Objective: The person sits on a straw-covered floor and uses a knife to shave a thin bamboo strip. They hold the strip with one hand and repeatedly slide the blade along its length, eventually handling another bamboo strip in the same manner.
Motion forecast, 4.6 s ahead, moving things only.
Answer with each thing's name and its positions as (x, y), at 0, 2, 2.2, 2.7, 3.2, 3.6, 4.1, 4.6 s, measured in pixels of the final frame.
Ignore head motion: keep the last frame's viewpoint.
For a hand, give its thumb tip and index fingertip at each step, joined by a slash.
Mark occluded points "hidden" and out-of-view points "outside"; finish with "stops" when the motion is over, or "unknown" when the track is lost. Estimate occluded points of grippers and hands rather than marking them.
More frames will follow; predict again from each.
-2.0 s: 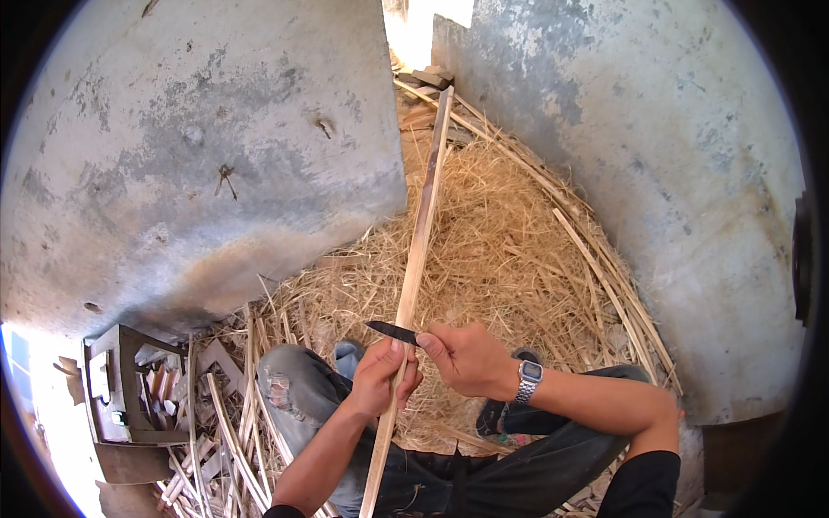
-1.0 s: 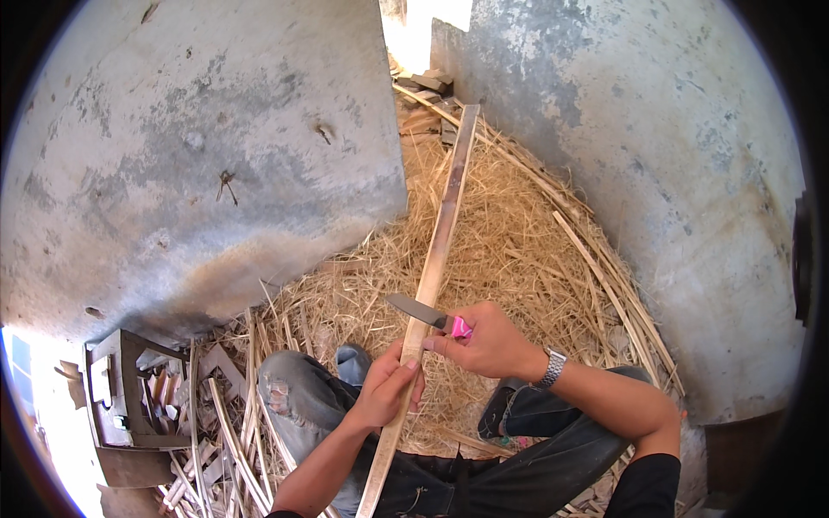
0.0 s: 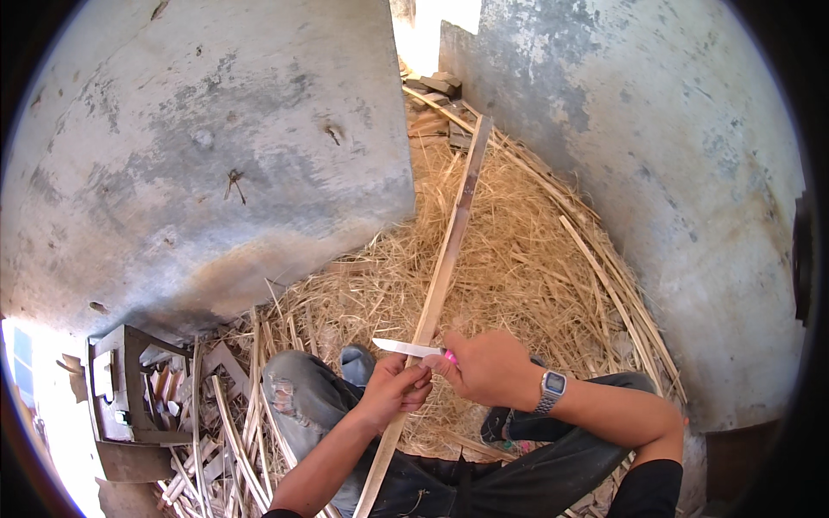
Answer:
long thin bamboo strip: (431, 311) (441, 325) (436, 326) (438, 337) (442, 350) (430, 334) (428, 340) (443, 329)
small pink-handled knife: (425, 352) (499, 241) (464, 296) (483, 275) (537, 220) (462, 288) (461, 296) (440, 338)
left hand: (425, 363)/(428, 366) (427, 382)/(441, 361) (424, 380)/(437, 360) (425, 388)/(437, 369) (425, 398)/(439, 377) (432, 371)/(435, 346) (437, 369)/(440, 349) (443, 369)/(436, 335)
right hand: (433, 358)/(458, 352) (506, 246)/(525, 271) (468, 302)/(495, 316) (482, 288)/(504, 303) (541, 227)/(556, 254) (469, 297)/(486, 301) (463, 313)/(483, 314) (438, 356)/(446, 348)

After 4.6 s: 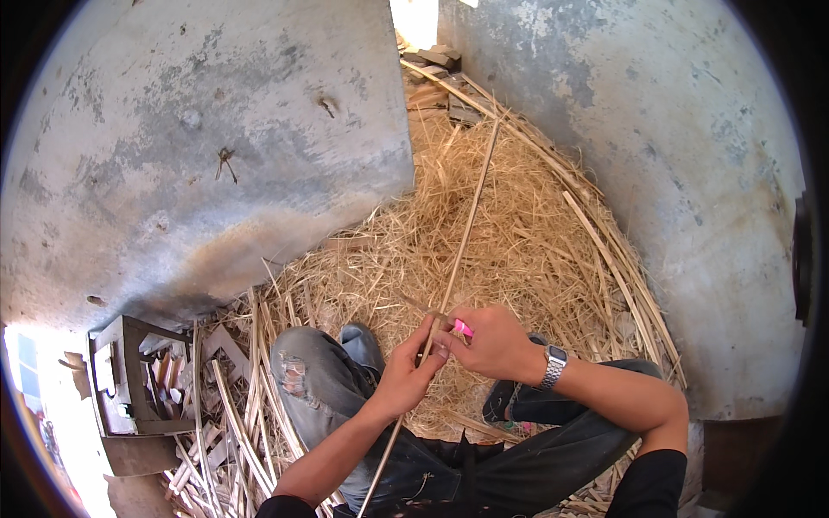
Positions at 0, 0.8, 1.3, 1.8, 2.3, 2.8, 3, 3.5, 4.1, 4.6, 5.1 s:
long thin bamboo strip: (444, 308) (438, 305) (437, 307) (442, 307) (465, 306) (457, 315) (435, 322) (434, 318) (450, 340) (419, 344) (425, 339)
small pink-handled knife: (442, 319) (438, 336) (464, 290) (497, 245) (570, 175) (515, 250) (451, 313) (516, 216) (523, 222) (432, 335) (447, 300)
left hand: (445, 350)/(437, 314) (436, 350)/(429, 315) (430, 359)/(423, 323) (427, 369)/(421, 335) (429, 382)/(430, 345) (440, 377)/(438, 331) (434, 371)/(440, 349) (426, 385)/(435, 369) (442, 383)/(448, 340) (425, 368)/(430, 348) (434, 361)/(434, 308)
right hand: (440, 338)/(448, 329) (449, 347)/(462, 335) (473, 306)/(485, 299) (500, 261)/(514, 268) (569, 188)/(579, 208) (490, 253)/(494, 252) (454, 330)/(480, 327) (517, 226)/(529, 248) (500, 235)/(507, 247) (436, 348)/(466, 341) (460, 288)/(485, 288)

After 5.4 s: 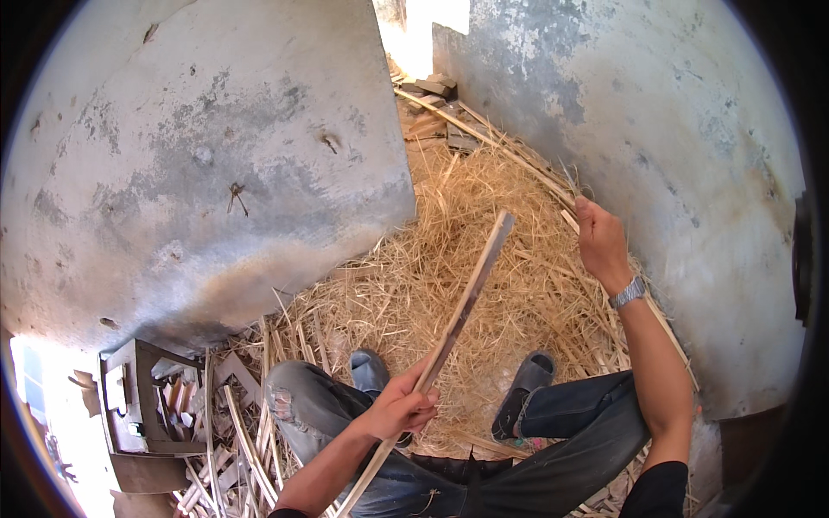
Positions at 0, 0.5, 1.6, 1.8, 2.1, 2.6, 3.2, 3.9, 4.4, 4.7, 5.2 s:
long thin bamboo strip: (438, 360) (437, 363) (427, 361) (429, 361) (425, 366) (424, 359) (426, 363) (426, 364) (420, 357) (418, 364) (420, 365)
small pink-handled knife: (578, 197) (492, 269) (519, 236) (466, 318) (463, 312) (469, 287) (539, 216) (554, 214) (455, 315) (474, 285) (446, 334)
left hand: (437, 403)/(446, 350) (439, 398)/(441, 353) (428, 385)/(434, 338) (432, 370)/(436, 342) (431, 375)/(434, 349) (437, 361)/(438, 335) (429, 382)/(435, 355) (426, 386)/(434, 362) (415, 363)/(428, 351) (415, 372)/(422, 353) (423, 372)/(426, 353)
right hand: (577, 203)/(581, 226) (489, 288)/(515, 297) (523, 247)/(536, 271) (476, 320)/(499, 325) (466, 322)/(492, 324) (474, 293)/(501, 294) (541, 225)/(556, 250) (549, 221)/(565, 247) (462, 318)/(488, 324) (469, 305)/(494, 308) (451, 343)/(479, 339)

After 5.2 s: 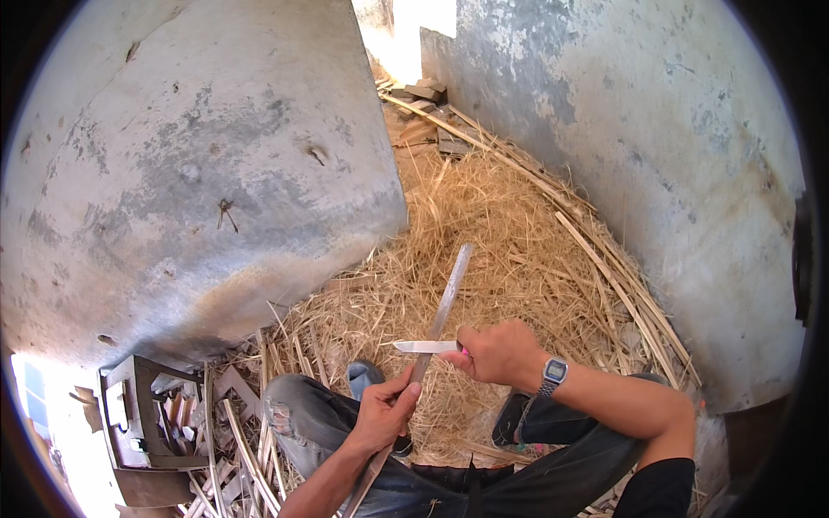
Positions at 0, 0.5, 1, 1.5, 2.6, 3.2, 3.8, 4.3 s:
small pink-handled knife: (440, 347) (559, 215) (508, 278) (449, 341) (439, 348) (445, 333) (491, 270) (492, 269)
left hand: (418, 386)/(421, 366) (429, 400)/(431, 376) (428, 397)/(424, 372) (435, 387)/(429, 345) (413, 398)/(417, 360) (408, 397)/(416, 359) (414, 412)/(425, 373) (418, 420)/(420, 378)
right hand: (446, 356)/(474, 350) (562, 215)/(567, 236) (493, 291)/(508, 298) (450, 349)/(472, 347) (447, 337)/(471, 338) (450, 331)/(477, 332) (493, 280)/(513, 289) (498, 281)/(517, 294)

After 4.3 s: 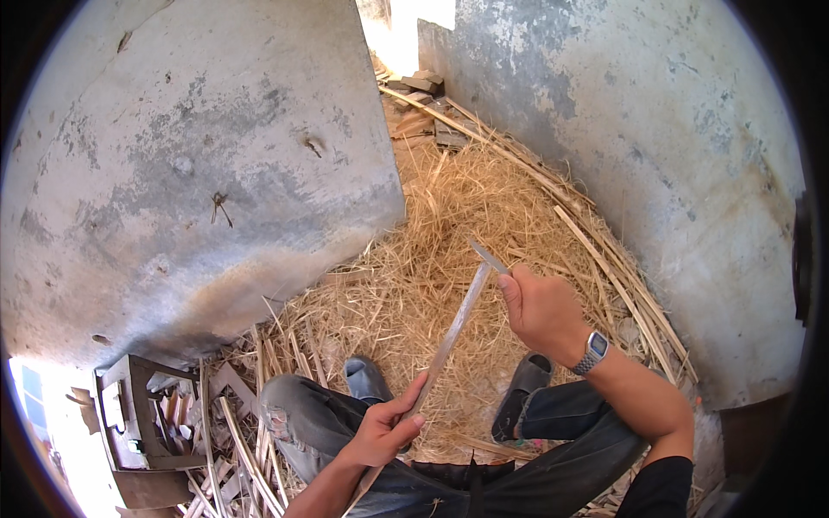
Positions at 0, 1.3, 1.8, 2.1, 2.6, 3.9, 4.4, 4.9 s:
long thin bamboo strip: (427, 385) (428, 401) (418, 393) (412, 393) (419, 391) (425, 394) (417, 392) (416, 399)
small pink-handled knife: (497, 265) (505, 285) (434, 360) (431, 345) (464, 265) (443, 331) (462, 272) (560, 212)
left hand: (421, 419)/(422, 376) (429, 409)/(446, 384) (427, 388)/(440, 380) (424, 377)/(439, 371) (430, 365)/(448, 363) (421, 390)/(446, 381) (412, 384)/(434, 378) (415, 383)/(441, 378)
right hand: (503, 278)/(521, 291) (485, 289)/(501, 291) (444, 374)/(473, 369) (437, 357)/(467, 349) (472, 277)/(497, 277) (462, 316)/(490, 315) (464, 289)/(493, 288) (567, 237)/(579, 258)

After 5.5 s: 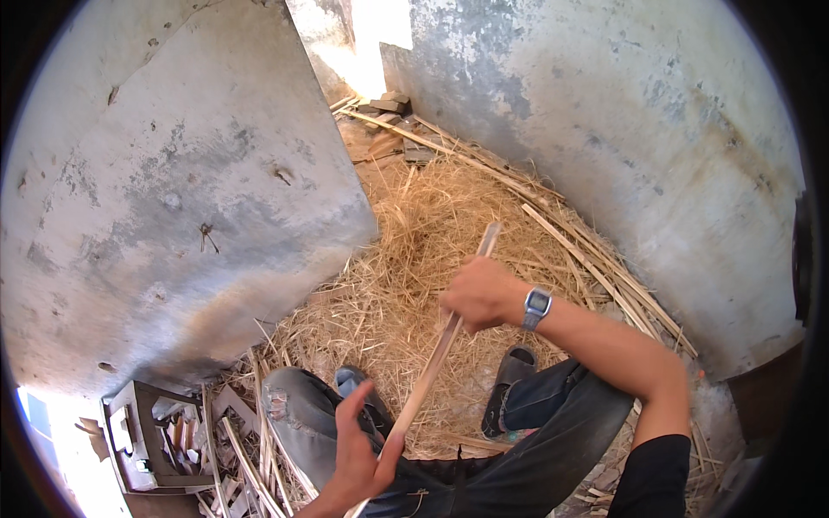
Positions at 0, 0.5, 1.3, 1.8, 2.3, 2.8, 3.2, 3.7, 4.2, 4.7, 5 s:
long thin bamboo strip: (427, 376) (265, 319) (277, 234) (276, 210) (269, 211) (252, 237) (247, 238) (261, 229) (248, 234) (253, 236) (262, 228)
long dark machete: hidden hidden (621, 372) (636, 369) (694, 234) (423, 356) (422, 316) (439, 351) (437, 300) (429, 297) (431, 349)
left hand: (406, 450)/(376, 398) (217, 409)/(209, 335) (331, 242)/(342, 247) (281, 210)/(303, 210) (295, 222)/(310, 226) (261, 234)/(276, 241) (252, 234)/(270, 242) (263, 229)/(282, 236) (259, 229)/(278, 239) (259, 234)/(278, 242) (267, 227)/(286, 237)
right hand: (469, 319)/(465, 313) (461, 288)/(464, 283) (595, 396)/(612, 400) (614, 395)/(611, 407) (692, 307)/(690, 310) (428, 382)/(439, 392) (429, 356)/(436, 370) (440, 379)/(452, 389) (433, 358)/(434, 367) (430, 350)/(435, 365) (439, 373)/(445, 386)

